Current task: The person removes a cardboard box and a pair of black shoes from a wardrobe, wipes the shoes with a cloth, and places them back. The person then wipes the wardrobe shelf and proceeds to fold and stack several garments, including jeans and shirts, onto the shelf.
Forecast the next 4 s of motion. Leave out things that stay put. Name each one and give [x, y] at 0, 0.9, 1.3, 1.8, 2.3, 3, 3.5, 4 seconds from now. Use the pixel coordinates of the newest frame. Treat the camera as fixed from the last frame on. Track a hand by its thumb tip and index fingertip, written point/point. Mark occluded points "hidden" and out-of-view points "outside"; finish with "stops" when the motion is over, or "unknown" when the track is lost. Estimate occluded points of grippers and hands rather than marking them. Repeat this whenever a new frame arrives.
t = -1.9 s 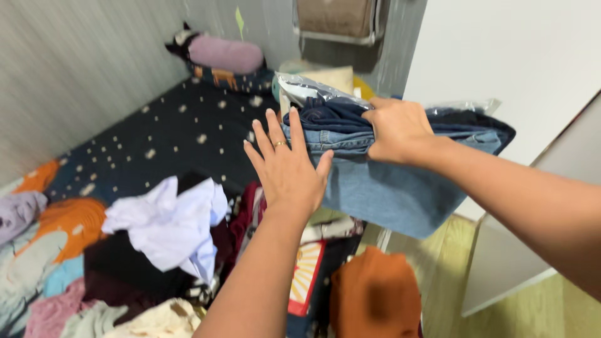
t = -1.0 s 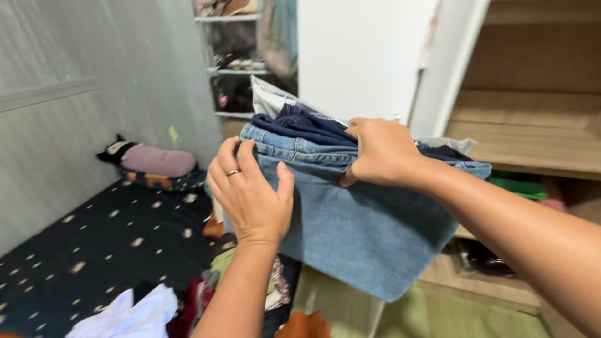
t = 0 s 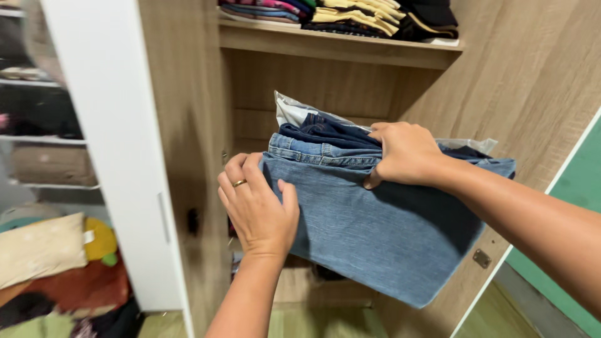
stack of folded jeans: [380, 211] [342, 138] [321, 145] [332, 157] [336, 152] [330, 156] [333, 156] [317, 148]
left hand: [281, 182]/[257, 154] [283, 118]/[275, 105] [277, 134]/[268, 125] [292, 146]/[285, 147] [316, 146]/[306, 155] [309, 150]/[303, 161] [313, 143]/[306, 149] [301, 137]/[286, 137]
right hand: [369, 188]/[366, 153] [342, 112]/[345, 104] [322, 121]/[322, 123] [346, 145]/[345, 154] [346, 140]/[346, 144] [341, 142]/[340, 151] [347, 148]/[350, 162] [331, 145]/[332, 156]

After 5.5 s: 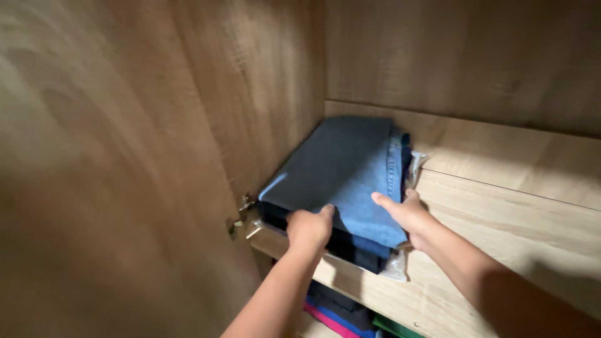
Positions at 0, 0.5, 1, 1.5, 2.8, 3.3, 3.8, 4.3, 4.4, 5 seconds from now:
left hand: [331, 206]/[303, 220] [331, 204]/[296, 206] [313, 199]/[279, 214] [312, 201]/[282, 209] [346, 277]/[304, 229] outside unknown
right hand: [376, 197]/[394, 194] [374, 198]/[394, 186] [349, 237]/[353, 200] [349, 251]/[344, 219] [383, 256]/[395, 205] outside/[275, 270] outside unknown

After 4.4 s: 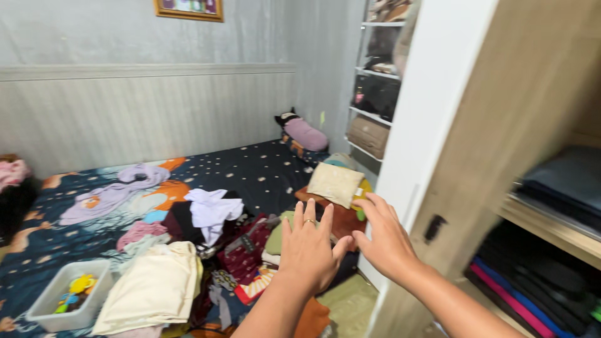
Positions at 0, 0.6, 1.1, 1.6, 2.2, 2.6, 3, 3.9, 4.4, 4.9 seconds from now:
bundle of maroon and gray clothes: [244, 249] [244, 249] [244, 249] [244, 249] [244, 249] [244, 249] [264, 249] [271, 260] [277, 239] [287, 192]
left hand: [349, 238]/[327, 203] [287, 197]/[274, 173] [298, 190]/[297, 169] [300, 192]/[302, 173] [281, 207]/[281, 190] [260, 228]/[257, 215] [261, 251]/[252, 243] [268, 260]/[261, 258] [270, 227]/[269, 228] [287, 181]/[283, 180]
right hand: [358, 235]/[357, 203] [346, 193]/[348, 171] [334, 186]/[339, 168] [330, 179]/[336, 165] [326, 191]/[336, 178] [323, 206]/[334, 196] [321, 234]/[330, 231] [328, 256]/[337, 256] [321, 227]/[328, 231] [323, 192]/[339, 182]

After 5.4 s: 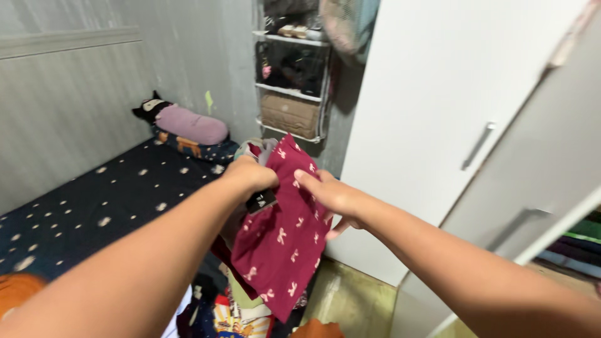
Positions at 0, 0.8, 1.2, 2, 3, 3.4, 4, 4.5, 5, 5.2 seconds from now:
bundle of maroon and gray clothes: [277, 225] outside outside outside outside [543, 54] [513, 76] [512, 82] [501, 84] [525, 72]
left hand: [275, 185]/[261, 180] outside outside outside outside [540, 38]/[532, 28] [550, 87]/[514, 71] [517, 111]/[525, 83] [516, 104]/[520, 81] [516, 106]/[521, 80]
right hand: [299, 173]/[315, 176] [494, 274]/[468, 273] outside outside outside [524, 61]/[511, 65] [511, 69]/[504, 70] [518, 78]/[513, 71] [522, 72]/[519, 76] [522, 53]/[520, 49]

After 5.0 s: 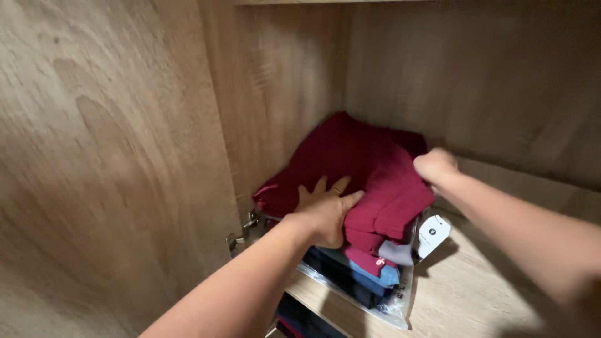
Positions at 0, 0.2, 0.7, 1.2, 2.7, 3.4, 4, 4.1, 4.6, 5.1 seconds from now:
bundle of maroon and gray clothes: [349, 188] [347, 185] [347, 181] [350, 178] [300, 261] stops
left hand: [334, 241]/[361, 192] [335, 243]/[362, 190] [347, 246]/[361, 186] [340, 245]/[342, 183] outside unknown
right hand: [421, 158]/[422, 162] [385, 137]/[398, 126] [363, 184]/[375, 151] [368, 175]/[382, 146] outside unknown

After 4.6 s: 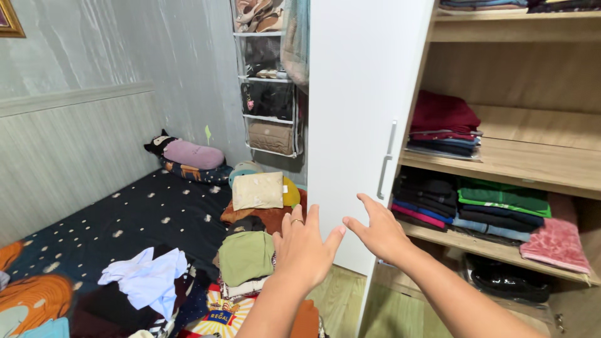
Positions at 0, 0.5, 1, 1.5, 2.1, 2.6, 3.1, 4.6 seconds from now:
white shirt: [147, 278] [147, 278] [147, 278] [147, 278] [147, 278] [147, 278] [147, 278] [165, 276]
left hand: [342, 230]/[312, 205] [304, 229]/[282, 210] [288, 186]/[271, 174] [284, 187]/[270, 178] [227, 224]/[217, 217] [177, 262]/[161, 250] [181, 295]/[164, 270] [121, 299]/[116, 311]
right hand: [347, 221]/[363, 194] [318, 225]/[331, 195] [306, 193]/[314, 170] [305, 192]/[310, 174] [279, 214]/[283, 198] [261, 230]/[265, 216] [246, 269]/[251, 255] [166, 284]/[156, 273]

